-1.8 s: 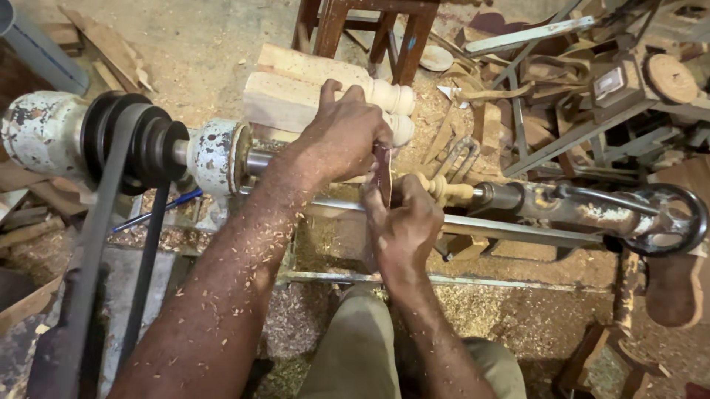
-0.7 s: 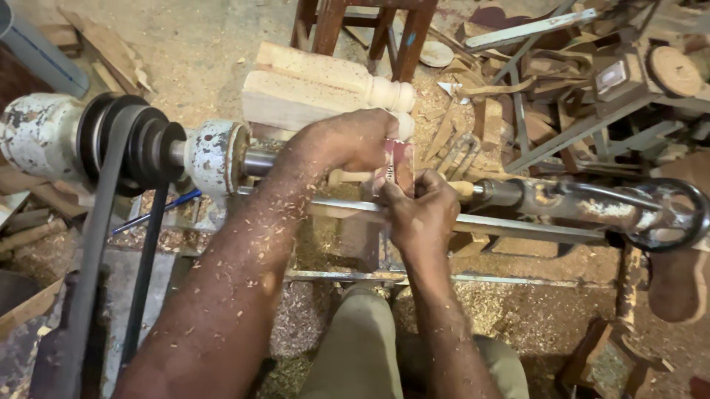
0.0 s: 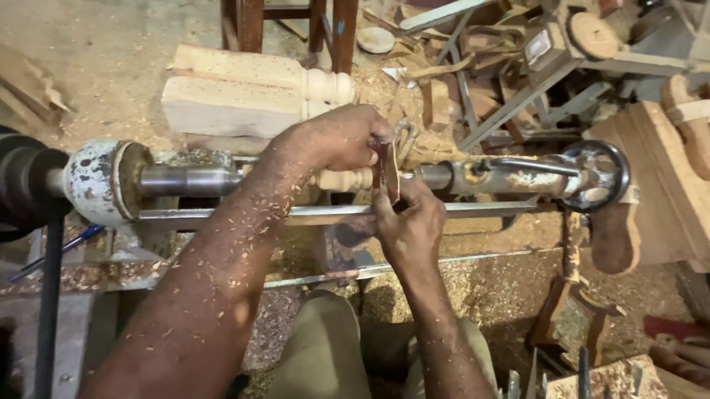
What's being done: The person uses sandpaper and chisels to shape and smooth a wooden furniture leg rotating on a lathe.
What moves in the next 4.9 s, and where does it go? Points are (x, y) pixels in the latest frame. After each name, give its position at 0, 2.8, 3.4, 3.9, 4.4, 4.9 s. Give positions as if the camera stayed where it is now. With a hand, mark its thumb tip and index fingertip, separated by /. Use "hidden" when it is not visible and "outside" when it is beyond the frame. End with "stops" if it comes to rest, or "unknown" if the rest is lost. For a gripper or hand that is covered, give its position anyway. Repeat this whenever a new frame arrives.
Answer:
long flat steel chisel: hidden hidden (519, 358) (401, 339) (304, 320) (289, 298)
left hand: (363, 160)/(378, 161) (400, 378)/(382, 339) outside/(505, 361) (417, 363)/(415, 343) (270, 213)/(303, 219) (280, 200)/(305, 217)

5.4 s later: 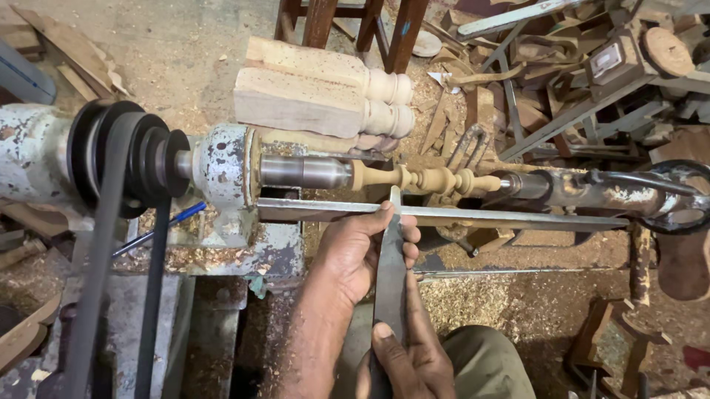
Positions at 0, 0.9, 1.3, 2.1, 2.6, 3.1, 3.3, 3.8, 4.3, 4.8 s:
long flat steel chisel: (389, 293) (403, 288) (393, 292) (392, 290) (392, 290) (394, 293) (396, 291) (396, 289) (406, 288) (391, 289)
right hand: (382, 330)/(406, 273) (399, 325)/(409, 263) (386, 327)/(405, 270) (386, 327)/(408, 271) (388, 334)/(408, 274) (388, 330)/(408, 270) (389, 328)/(409, 268) (389, 329)/(408, 271) (408, 326)/(420, 277) (385, 329)/(403, 268)

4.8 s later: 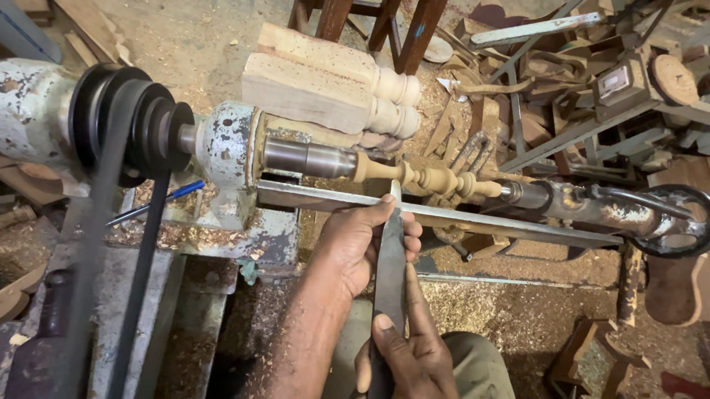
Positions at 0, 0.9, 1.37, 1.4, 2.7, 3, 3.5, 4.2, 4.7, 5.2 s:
long flat steel chisel: (389, 286) (406, 286) (412, 285) (412, 285) (425, 276) (432, 273) (406, 283) (421, 277) (428, 273) (438, 266)
left hand: (390, 196)/(406, 216) (396, 195)/(408, 211) (398, 195)/(408, 209) (399, 195)/(408, 208) (386, 192)/(401, 206) (382, 191)/(397, 206) (389, 195)/(399, 213) (388, 198)/(397, 212) (380, 196)/(392, 212) (376, 194)/(388, 207)
right hand: (380, 325)/(402, 266) (405, 327)/(410, 271) (409, 320)/(410, 263) (411, 322)/(416, 270) (435, 312)/(427, 256) (445, 304)/(438, 254) (406, 321)/(413, 262) (430, 316)/(425, 258) (442, 308)/(423, 256) (456, 286)/(432, 241)

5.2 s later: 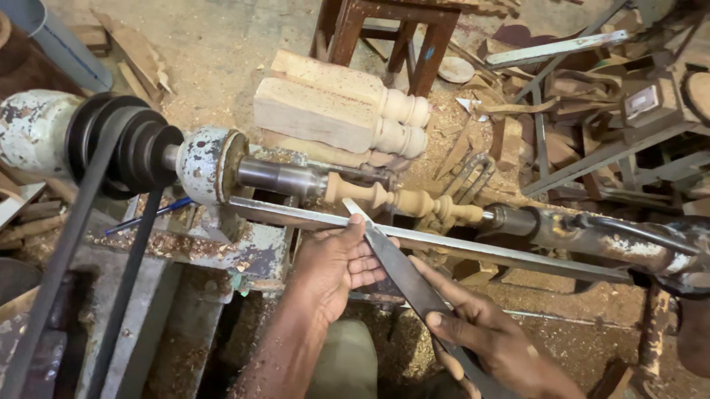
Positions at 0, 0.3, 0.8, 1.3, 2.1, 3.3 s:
long flat steel chisel: (419, 293) (424, 297) (400, 308) (409, 297) (421, 298) (402, 293)
right hand: (433, 316)/(418, 266) (434, 324)/(413, 264) (404, 343)/(400, 274) (420, 326)/(407, 269) (426, 314)/(404, 258) (416, 323)/(403, 269)

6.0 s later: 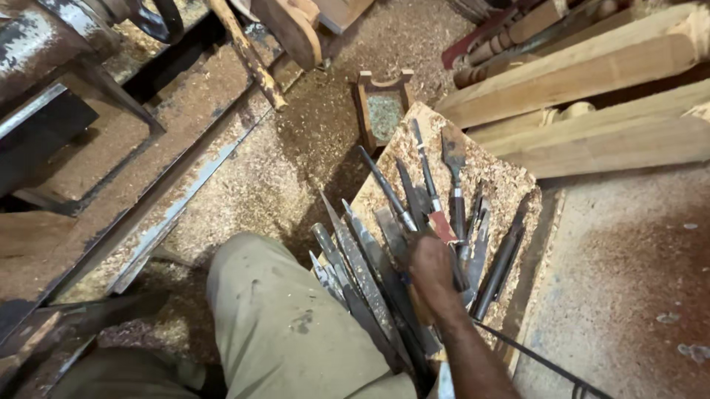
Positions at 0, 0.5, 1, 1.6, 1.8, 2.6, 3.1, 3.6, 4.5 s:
right hand: (408, 247)/(406, 246) (336, 250)/(340, 241) unknown

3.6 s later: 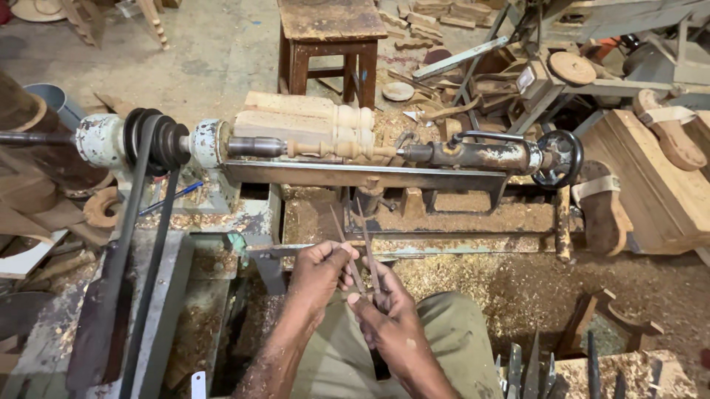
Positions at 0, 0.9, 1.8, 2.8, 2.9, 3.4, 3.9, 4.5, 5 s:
left hand: (348, 250)/(357, 257) (347, 251)/(356, 256) (346, 252)/(354, 258) (342, 251)/(350, 259) (343, 252)/(351, 258) (353, 254)/(362, 262) (358, 254)/(366, 261) (360, 259)/(368, 263) (371, 270)/(376, 274)
right hand: (351, 300)/(362, 259) (347, 301)/(360, 259) (345, 299)/(357, 261) (336, 307)/(348, 265) (335, 306)/(347, 263) (345, 307)/(358, 265) (352, 303)/(362, 264) (354, 305)/(368, 266) (546, 361)/(545, 358)

